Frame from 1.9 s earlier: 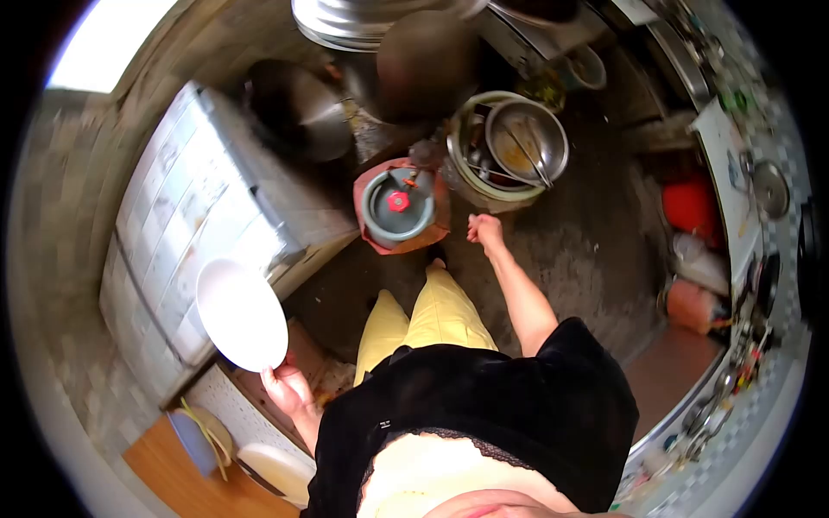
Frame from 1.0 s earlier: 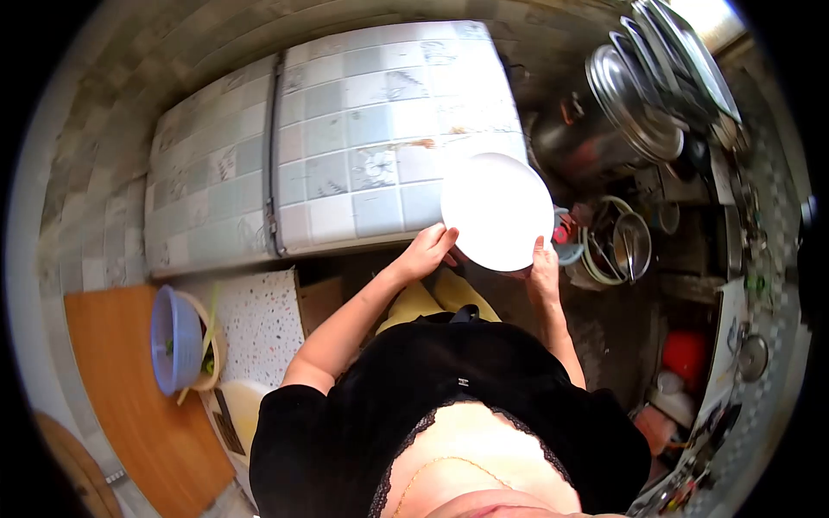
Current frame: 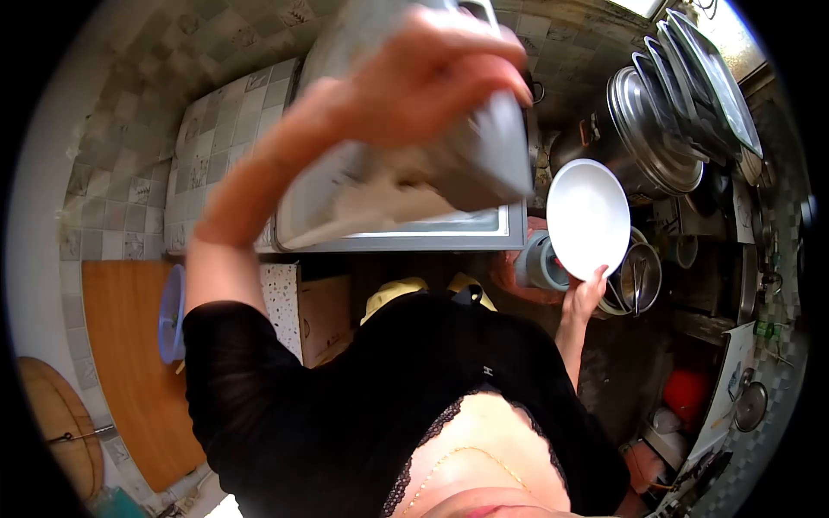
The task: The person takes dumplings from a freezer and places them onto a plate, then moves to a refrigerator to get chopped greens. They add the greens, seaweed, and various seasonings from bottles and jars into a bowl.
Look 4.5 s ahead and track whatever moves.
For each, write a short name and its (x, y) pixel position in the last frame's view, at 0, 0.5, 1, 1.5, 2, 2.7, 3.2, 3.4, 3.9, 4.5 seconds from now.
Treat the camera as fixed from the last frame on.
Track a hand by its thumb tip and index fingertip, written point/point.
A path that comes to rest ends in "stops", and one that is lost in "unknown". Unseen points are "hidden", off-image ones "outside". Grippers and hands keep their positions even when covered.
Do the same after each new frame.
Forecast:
white round plate: (588, 220) (490, 185) (392, 165) (321, 134) (279, 138) (240, 150) (231, 156) stops
hinged freezer lid, tile-patterned outside and white inside: (395, 142) (222, 128) (210, 126) (243, 161) (250, 174) (241, 168) (226, 147) stops
sliding glass freezer panel: (447, 220) (447, 220) (447, 220) (447, 220) (447, 220) (447, 220) (447, 220) (447, 220) (447, 220) (414, 96)
right hand: (607, 263)/(597, 250) (527, 222)/(512, 214) (427, 192)/(415, 189) (340, 157)/(342, 156) (297, 155)/(307, 151) (251, 146)/(277, 147) (463, 163)/(472, 148) (478, 161)/(496, 154) (479, 152)/(500, 158) (485, 169)/(496, 164)

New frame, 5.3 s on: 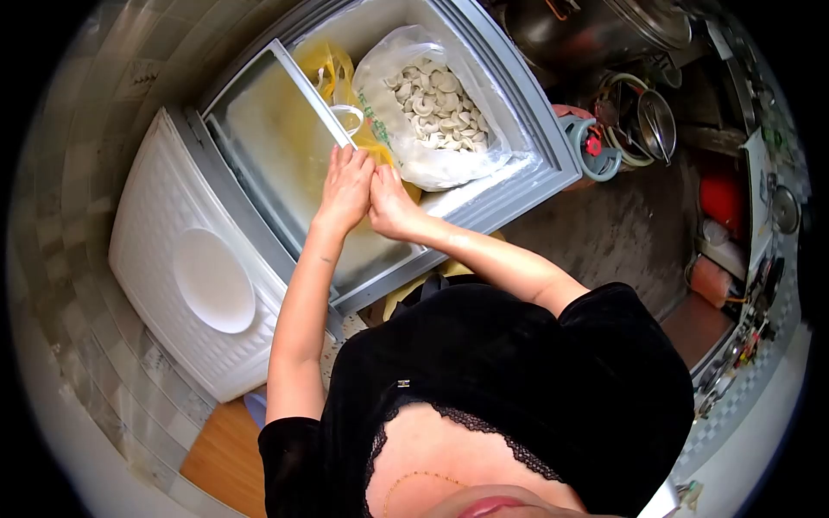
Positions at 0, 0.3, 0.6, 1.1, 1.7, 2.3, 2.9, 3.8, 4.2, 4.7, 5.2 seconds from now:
clear plastic bag of dumplings: (431, 110) (431, 110) (421, 107) (424, 101) (419, 90) stops
yellow plastic bag of dumplings: (343, 117) (343, 117) (343, 117) (345, 116) (358, 128) (370, 134) (380, 128) (365, 121) stops
small clump of white dumplings: hidden hidden hidden hidden hidden hidden hidden hidden (185, 278) (199, 258) (257, 248)
left hand: (372, 176)/(370, 164) (389, 186)/(378, 169) (393, 182)/(379, 170) (419, 168)/(399, 144) (432, 190)/(432, 192) (456, 183)/(427, 171) (447, 196)/(419, 176) (252, 339)/(243, 340) (230, 341)/(217, 347) (214, 313)/(200, 310) (219, 295)/(206, 300)
right hand: (377, 190)/(375, 166) (427, 165)/(433, 138) (467, 153)/(464, 149) (347, 115)/(332, 115) (361, 117)/(350, 121) (343, 114)/(324, 105) (352, 128)/(339, 126) (214, 304)/(196, 312) (189, 285)/(175, 297) (181, 258)/(182, 256) (233, 232)/(234, 235)

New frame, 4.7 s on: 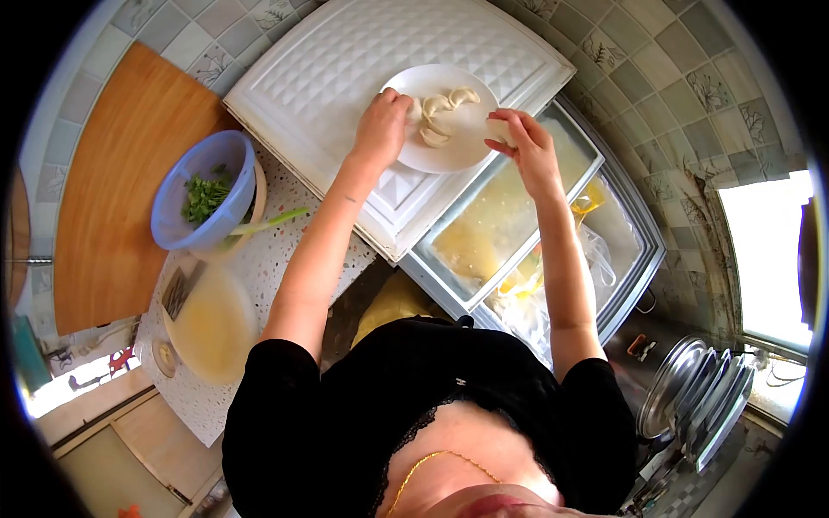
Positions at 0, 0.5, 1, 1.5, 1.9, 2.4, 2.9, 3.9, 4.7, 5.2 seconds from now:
small clump of white dumplings: (501, 131) (516, 197) (511, 250) (516, 293) (520, 287) (520, 280) (524, 249) (412, 145) (426, 191) (513, 287)
handful of white dumplings: hidden hidden hidden hidden hidden (535, 232) (578, 225) (452, 137) (444, 134) (444, 134)
left hand: (406, 118)/(410, 102) (438, 133)/(430, 115) (513, 230)/(519, 234) (524, 286)/(522, 281) (526, 280)/(524, 274) (526, 271)/(527, 266) (527, 235)/(532, 231) (428, 149)/(414, 128) (438, 195)/(436, 181) (519, 286)/(520, 281)
right hand: (510, 114)/(498, 107) (541, 183)/(522, 172) (542, 252)/(554, 230) (512, 220)/(523, 206) (481, 224)/(486, 212) (534, 225)/(533, 223) (591, 218)/(575, 209) (465, 153)/(454, 121) (515, 141)/(530, 114) (525, 212)/(535, 205)

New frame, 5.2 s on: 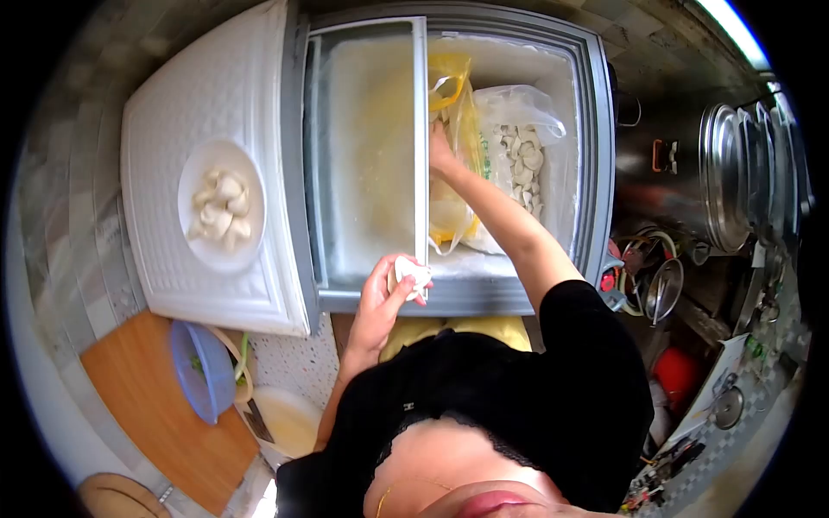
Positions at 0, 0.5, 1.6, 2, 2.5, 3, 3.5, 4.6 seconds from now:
small clump of white dumplings: (411, 276) (421, 256) (324, 256) (196, 250) (210, 254) hidden hidden hidden
handful of white dumplings: hidden hidden (386, 185) (208, 206) (222, 199) hidden hidden hidden
left hand: (412, 272)/(415, 260) (422, 249)/(424, 240) (319, 268)/(314, 234) (198, 259)/(184, 248) (231, 260)/(190, 258) (262, 285)/(234, 281) (283, 278)/(258, 266) (272, 231)/(298, 186)
right hand: (413, 138)/(419, 121) (408, 120)/(409, 106) (393, 145)/(353, 153) (207, 224)/(194, 207) (442, 118)/(437, 124) (405, 148)/(405, 139) (408, 139)/(405, 135) (334, 261)/(324, 171)

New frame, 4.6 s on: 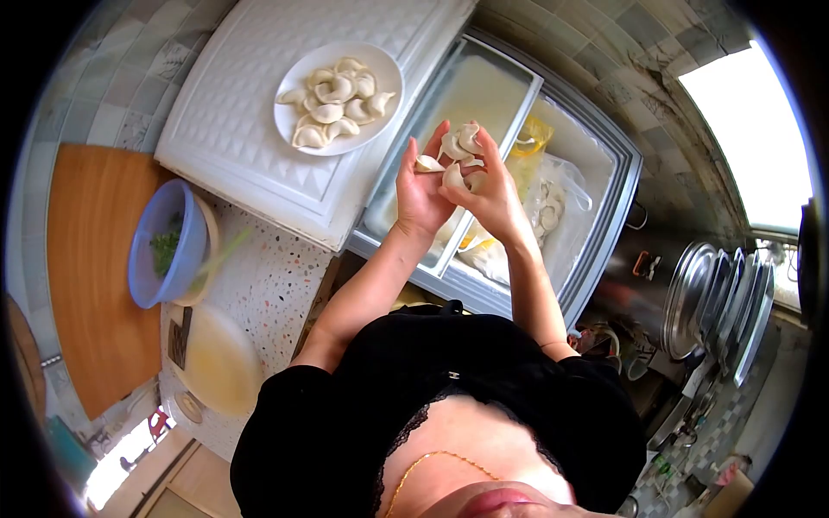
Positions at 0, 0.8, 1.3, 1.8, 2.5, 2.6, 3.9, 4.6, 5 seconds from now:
handful of white dumplings: (455, 157) (371, 121) (343, 113) hidden hidden hidden hidden hidden hidden
handful of white dumplings: hidden hidden hidden hidden hidden hidden (518, 196) (436, 196) (405, 191)
left hand: (408, 135)/(449, 121) (317, 127)/(358, 92) (255, 94)/(267, 80) (350, 90)/(346, 64) (381, 106)/(344, 66) (382, 111)/(344, 71) (504, 169)/(519, 163) (418, 177)/(436, 160) (379, 176)/(400, 155)
right hand: (447, 185)/(480, 124) (384, 122)/(406, 86) (491, 141)/(496, 128) (519, 168)/(521, 162) (463, 158)/(473, 142) (460, 165)/(467, 149) (546, 184)/(522, 178) (473, 159)/(473, 154) (464, 161)/(465, 156)

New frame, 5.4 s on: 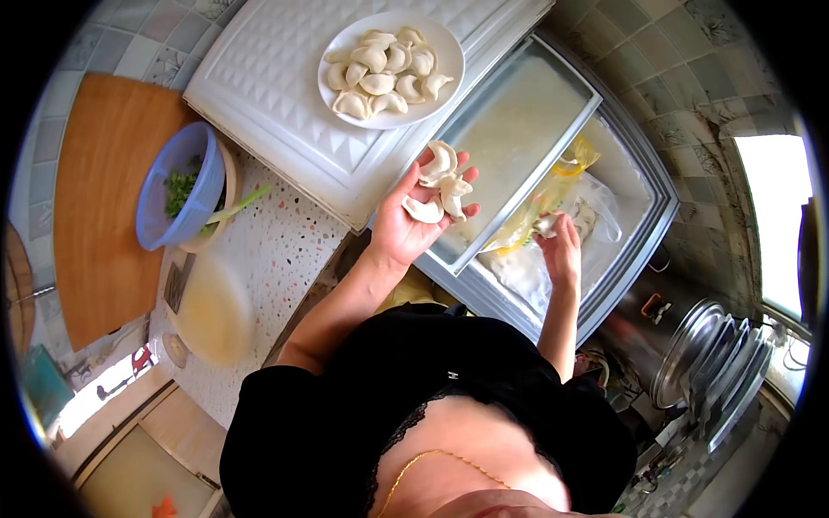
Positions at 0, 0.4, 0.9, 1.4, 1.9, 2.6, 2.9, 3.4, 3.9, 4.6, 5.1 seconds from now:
handful of white dumplings: (438, 184) (404, 143) (353, 108) (376, 56) hidden hidden hidden hidden hidden hidden hidden
few white dumplings: (547, 227) (475, 132) (433, 95) (417, 51) hidden hidden hidden hidden hidden hidden hidden
single white dumpling: hidden hidden hidden hidden hidden (412, 147) (417, 182) (464, 227) (488, 232) (440, 218) (402, 221)
handful of white dumplings: hidden hidden hidden hidden hidden hidden hidden (533, 188) (558, 223) (510, 191) (425, 45)
left hand: (411, 159)/(440, 141) (390, 140)/(402, 93) (337, 123)/(342, 62) (364, 72)/(381, 27) (386, 91)/(427, 52) (408, 143)/(405, 76) (410, 176)/(403, 109) (463, 218)/(480, 167) (503, 199)/(512, 199) (448, 169)/(460, 174) (396, 168)/(416, 177)
right hand: (562, 211)/(549, 205) (485, 128)/(479, 109) (444, 101)/(444, 73) (423, 49)/(427, 27) (472, 70)/(481, 37) (500, 151)/(505, 142) (502, 151)/(507, 143) (535, 176)/(532, 173) (592, 213)/(569, 190) (552, 170)/(514, 148) (419, 51)/(417, 33)

